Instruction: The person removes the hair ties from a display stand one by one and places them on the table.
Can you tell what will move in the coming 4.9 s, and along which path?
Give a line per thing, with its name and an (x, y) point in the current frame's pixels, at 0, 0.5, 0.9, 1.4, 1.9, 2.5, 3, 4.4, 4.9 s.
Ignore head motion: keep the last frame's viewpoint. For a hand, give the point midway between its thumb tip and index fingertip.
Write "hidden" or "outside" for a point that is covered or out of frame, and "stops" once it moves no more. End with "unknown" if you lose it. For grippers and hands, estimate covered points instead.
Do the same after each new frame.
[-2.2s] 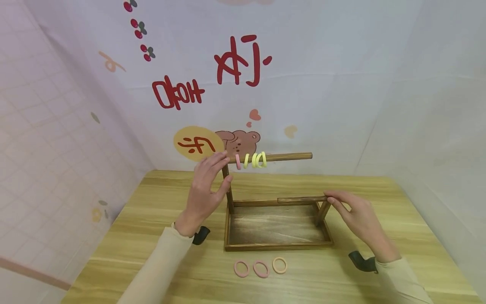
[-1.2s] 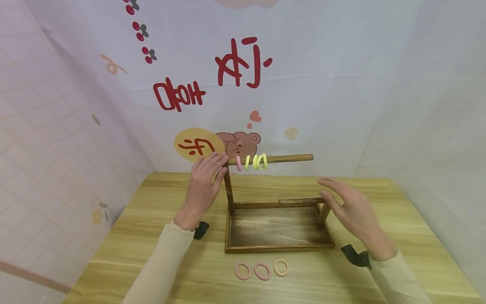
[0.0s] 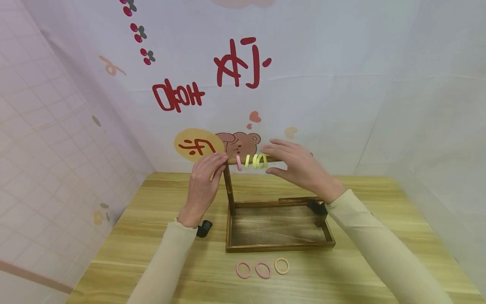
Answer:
yellow hair tie: (265, 161) (265, 162) (266, 161) (269, 160) (272, 160) (276, 160) (279, 160) (291, 159) (298, 158)
right hand: (265, 163) (263, 163) (264, 163) (268, 162) (271, 161) (275, 161) (277, 161) (289, 161) (297, 159)

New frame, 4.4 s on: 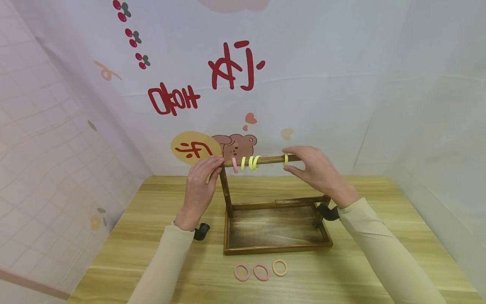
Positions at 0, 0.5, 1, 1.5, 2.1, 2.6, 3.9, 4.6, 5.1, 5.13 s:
yellow hair tie: (286, 160) (293, 158) (299, 157) (306, 157) (318, 156) (323, 163) (313, 207) (306, 227) (302, 238) (302, 239)
right hand: (285, 161) (292, 160) (299, 158) (305, 158) (318, 158) (323, 164) (312, 209) (303, 229) (300, 241) (300, 241)

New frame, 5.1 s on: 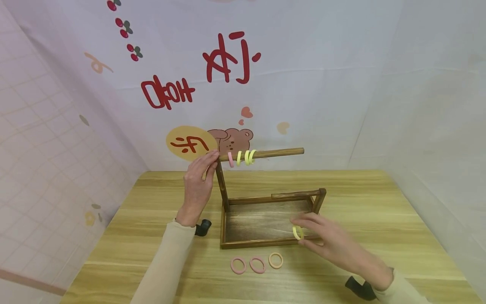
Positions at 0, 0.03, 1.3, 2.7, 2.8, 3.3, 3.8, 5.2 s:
yellow hair tie: (298, 232) (298, 233) (292, 253) (294, 260) stops
right hand: (296, 235) (296, 236) (290, 257) (291, 265) (291, 265) (291, 265) (291, 249) (271, 185)

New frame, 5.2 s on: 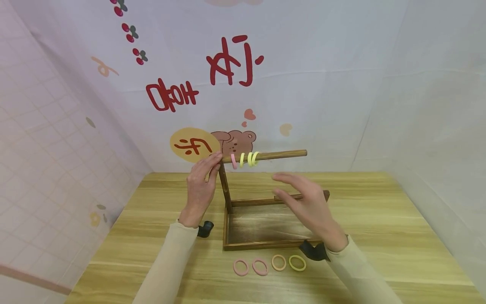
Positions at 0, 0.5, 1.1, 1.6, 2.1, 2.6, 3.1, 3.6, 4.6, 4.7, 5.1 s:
yellow hair tie: (254, 159) (254, 159) (254, 159) (254, 159) (254, 159) (255, 159) (258, 159) (260, 158) (265, 157) stops
right hand: (274, 187) (263, 172) (256, 163) (254, 161) (253, 159) (254, 159) (256, 159) (258, 158) (264, 158) stops

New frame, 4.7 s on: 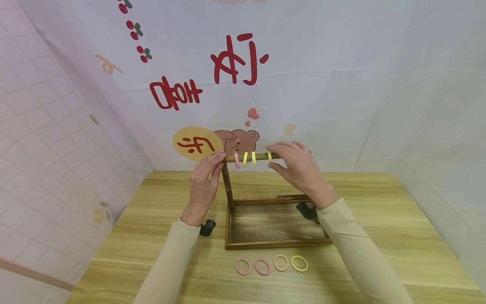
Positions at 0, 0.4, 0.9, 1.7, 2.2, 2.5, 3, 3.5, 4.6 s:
yellow hair tie: (270, 157) (271, 157) (274, 156) (277, 156) (280, 156) (281, 156) (284, 156) (287, 156) (292, 156)
right hand: (269, 158) (271, 158) (273, 157) (276, 157) (279, 156) (281, 156) (283, 155) (286, 156) (292, 156)

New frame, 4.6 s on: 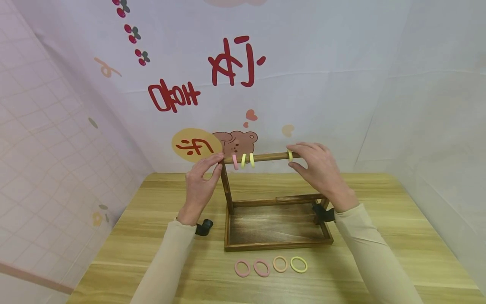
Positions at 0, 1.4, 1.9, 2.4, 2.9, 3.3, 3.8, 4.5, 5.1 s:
yellow hair tie: (290, 156) (297, 155) (301, 154) (304, 154) (306, 154) (309, 154) (311, 154) (318, 161) (321, 185)
right hand: (290, 157) (298, 156) (301, 155) (304, 155) (307, 154) (309, 154) (313, 154) (317, 161) (320, 185)

